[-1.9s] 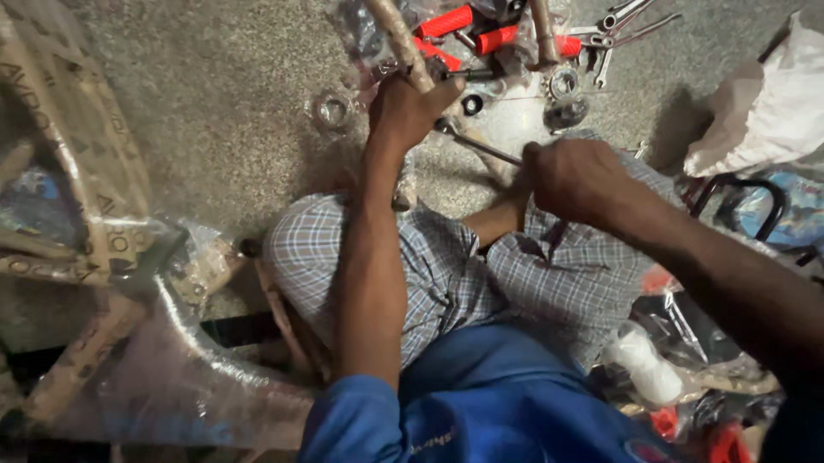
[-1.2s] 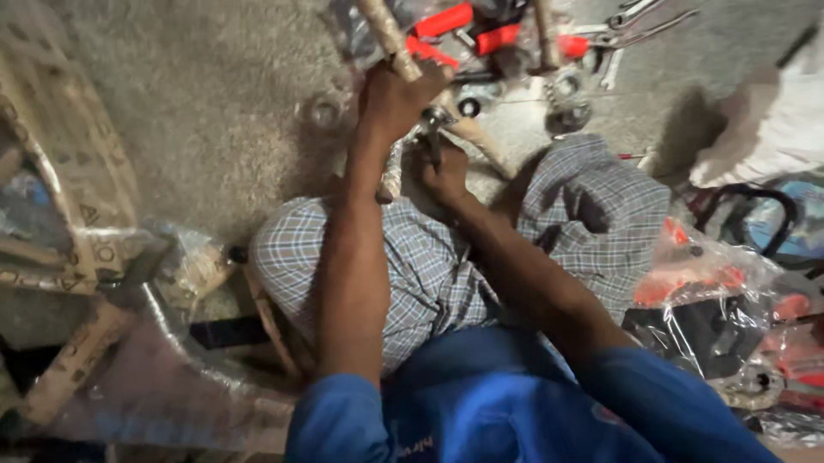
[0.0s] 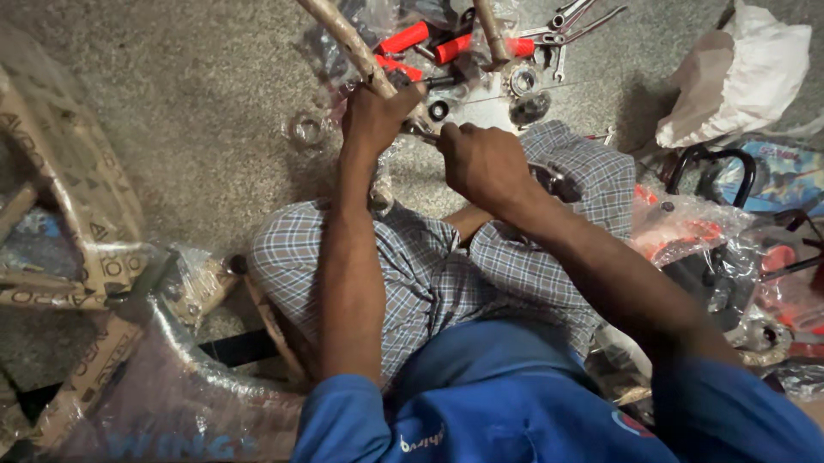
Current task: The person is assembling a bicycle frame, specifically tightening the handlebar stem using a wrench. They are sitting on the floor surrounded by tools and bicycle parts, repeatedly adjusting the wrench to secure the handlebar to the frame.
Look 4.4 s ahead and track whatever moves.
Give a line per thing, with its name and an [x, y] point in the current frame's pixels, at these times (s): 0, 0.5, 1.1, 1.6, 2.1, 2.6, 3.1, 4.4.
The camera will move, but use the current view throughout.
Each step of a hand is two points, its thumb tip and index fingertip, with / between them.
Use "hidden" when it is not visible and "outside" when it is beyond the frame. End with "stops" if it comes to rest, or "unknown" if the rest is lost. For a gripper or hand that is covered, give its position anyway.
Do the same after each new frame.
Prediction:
long metal ring wrench: [457, 147] [473, 168] [419, 176] [442, 146] [450, 139] [464, 164] [426, 180] [476, 177]
left hand: [420, 90]/[400, 109] [419, 93]/[395, 110] [395, 93]/[386, 106] [419, 89]/[403, 99] [421, 84]/[401, 103] [421, 91]/[401, 108] [423, 92]/[406, 105] [422, 98]/[405, 106]
right hand: [447, 147]/[453, 146] [484, 188]/[485, 182] [411, 176]/[409, 170] [433, 151]/[438, 149] [433, 142]/[439, 138] [461, 184]/[455, 175] [417, 181]/[415, 175] [477, 195]/[481, 184]

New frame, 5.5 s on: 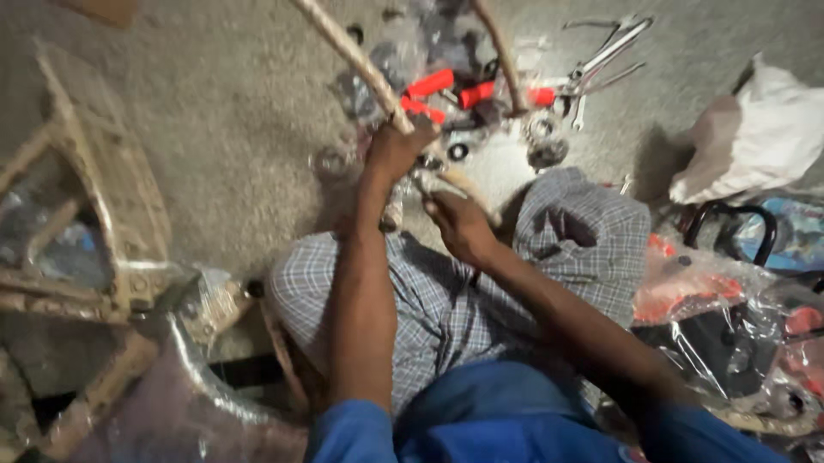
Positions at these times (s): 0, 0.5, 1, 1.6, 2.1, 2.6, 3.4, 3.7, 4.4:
paper-wrapped handlebar with stem: [421, 147] [417, 141] [423, 132] [417, 119] [419, 124] [421, 134] [421, 136] [425, 140] [428, 148]
long metal ring wrench: [435, 206] [461, 183] [471, 194] [430, 170] [463, 160] [467, 177] [432, 193] [444, 200] [475, 202]
left hand: [437, 126]/[422, 123] [433, 124]/[420, 124] [435, 117]/[422, 128] [431, 104]/[419, 115] [432, 105]/[417, 119] [437, 119]/[420, 127] [429, 115]/[422, 119] [439, 121]/[421, 127] [446, 133]/[429, 145]
right hand: [426, 204]/[427, 200] [464, 201]/[466, 187] [469, 206]/[469, 205] [423, 186]/[425, 172] [459, 164]/[462, 162] [472, 187]/[475, 177] [425, 197]/[429, 193] [441, 202]/[441, 196] [476, 223]/[474, 215]

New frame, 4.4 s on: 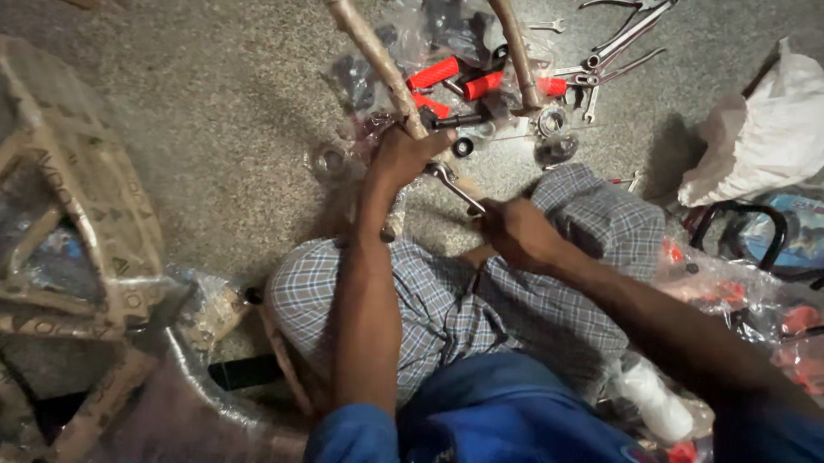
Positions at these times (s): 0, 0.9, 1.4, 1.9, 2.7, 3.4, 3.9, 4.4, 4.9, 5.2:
paper-wrapped handlebar with stem: [430, 150] [435, 152] [430, 154] [431, 144] [427, 154] [431, 154] [431, 150] [422, 171] stops
long metal ring wrench: [479, 207] [458, 216] [496, 210] [467, 209] [469, 197] [475, 208] [466, 214] [450, 227] [490, 212] [485, 217]
left hand: [450, 136]/[431, 146] [449, 133]/[434, 140] [453, 137]/[435, 144] [449, 126]/[432, 139] [444, 136]/[431, 136] [450, 139]/[432, 153] [448, 137]/[432, 152] [435, 148]/[417, 125] [445, 146]/[425, 154] [448, 151]/[426, 160]
right hand: [479, 230]/[478, 220] [455, 220]/[457, 213] [490, 231]/[503, 217] [463, 216]/[457, 205] [468, 206]/[473, 204] [473, 221]/[474, 209] [458, 225]/[454, 215] [452, 231]/[451, 221] [487, 221]/[488, 217] [486, 232]/[496, 223]

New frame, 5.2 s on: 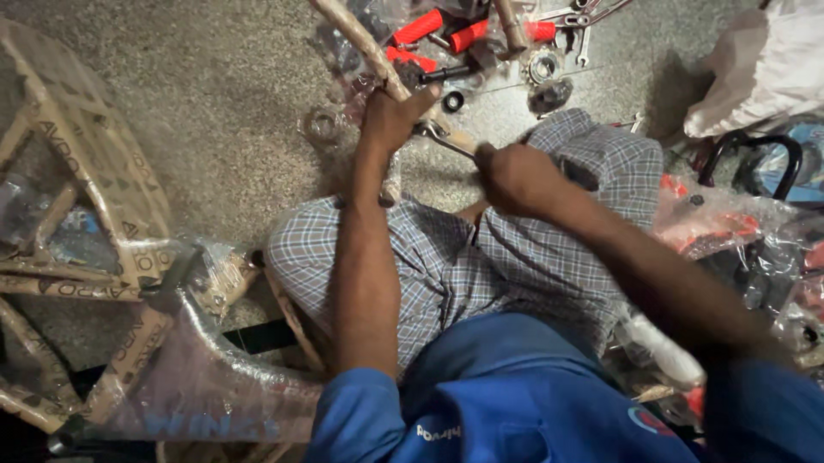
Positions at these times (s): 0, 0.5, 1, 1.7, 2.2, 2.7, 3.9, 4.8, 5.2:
paper-wrapped handlebar with stem: [415, 111] [411, 30] [417, 27] [402, 126] [404, 124] [255, 45] [281, 17] stops
paper-wrapped handlebar with stem: [509, 21] [509, 21] [509, 21] [509, 21] [509, 21] [509, 21] outside [394, 111] [389, 121]
long metal ring wrench: [476, 157] [485, 167] [482, 167] [515, 182] [539, 164] [499, 155] outside [501, 166] [494, 208]
left hand: [434, 92]/[416, 107] [439, 84]/[425, 98] [442, 80]/[424, 97] [387, 82]/[380, 67] [323, 49]/[342, 40] [189, 48]/[221, 36] [405, 49]/[400, 49] [357, 47]/[389, 43] [337, 41]/[383, 39]
right hand: [479, 172]/[489, 162] [491, 185]/[487, 178] [477, 184]/[478, 179] [498, 178]/[492, 169] [524, 154]/[518, 150] [494, 167]/[492, 160] outside [483, 182]/[462, 183] [479, 229]/[456, 233]

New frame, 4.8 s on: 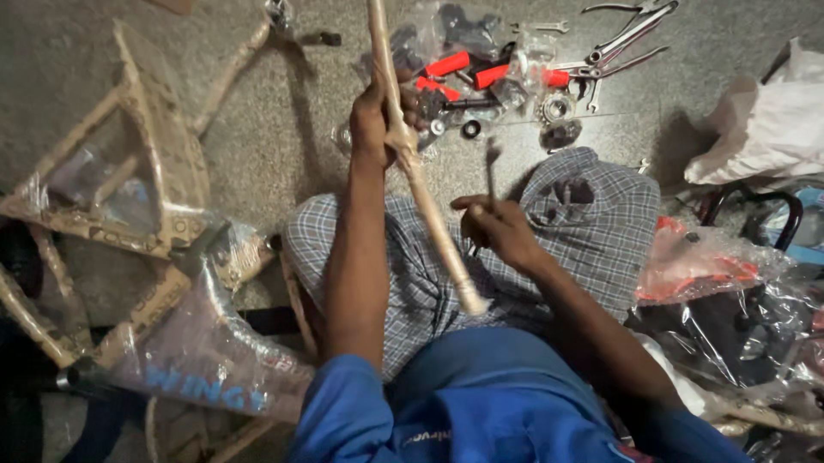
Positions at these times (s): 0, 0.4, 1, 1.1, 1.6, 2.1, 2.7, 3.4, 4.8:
paper-wrapped handlebar with stem: [400, 136] [393, 144] [410, 128] [422, 117] [410, 111] [406, 110] [416, 110] [441, 107] [425, 118]
long metal ring wrench: [492, 199] [482, 238] [485, 224] [488, 218] [431, 221] [506, 188] [502, 191] [620, 139] [462, 190]
left hand: [376, 78]/[406, 79] [358, 71]/[399, 74] [398, 87]/[408, 82] [406, 97]/[413, 86] [418, 110]/[425, 109] [368, 96]/[417, 93] [379, 95]/[422, 93] [417, 84]/[448, 92] [420, 95]/[436, 112]
right hand: [472, 211]/[454, 210] [464, 255]/[443, 257] [468, 227]/[454, 216] [471, 218]/[457, 207] [420, 217]/[398, 219] [491, 178]/[485, 174] [486, 187]/[483, 177] [607, 138]/[606, 126] [460, 184]/[460, 186]

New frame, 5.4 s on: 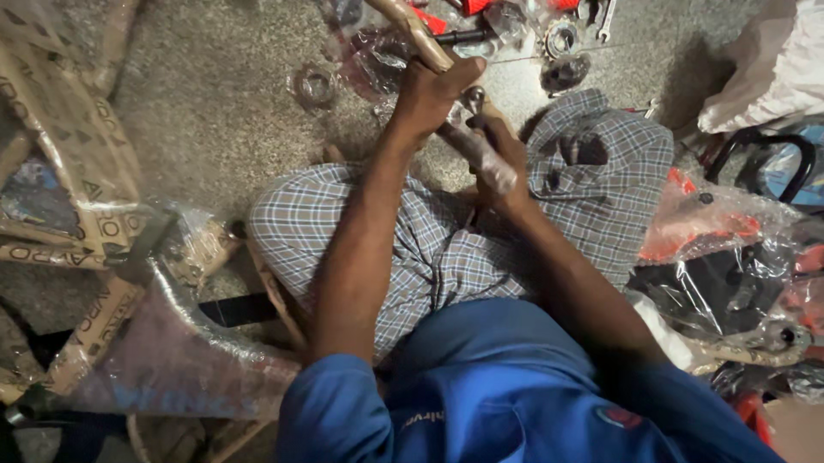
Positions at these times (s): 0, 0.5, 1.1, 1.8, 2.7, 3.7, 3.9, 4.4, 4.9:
paper-wrapped handlebar with stem: [453, 77] [461, 95] [453, 72] [460, 73] [444, 68] [460, 82] [454, 71] [424, 66] [435, 72]
long metal ring wrench: [487, 135] [526, 130] [477, 128] [495, 123] [423, 12] [482, 23] [481, 11] [436, 82] [600, 35]
left hand: [476, 63]/[456, 87] [480, 80]/[463, 98] [454, 51]/[448, 65] [463, 52]/[462, 75] [427, 45]/[441, 56] [464, 59]/[469, 77] [456, 45]/[456, 67] [452, 60]/[448, 62] [452, 50]/[451, 54]
right hand: [472, 137]/[474, 125] [524, 140]/[524, 129] [478, 127]/[471, 132] [472, 116]/[480, 121] [540, 93]/[553, 50] [524, 127]/[540, 106] [530, 82]/[550, 44] [434, 94]/[438, 60] [589, 27]/[585, 27]

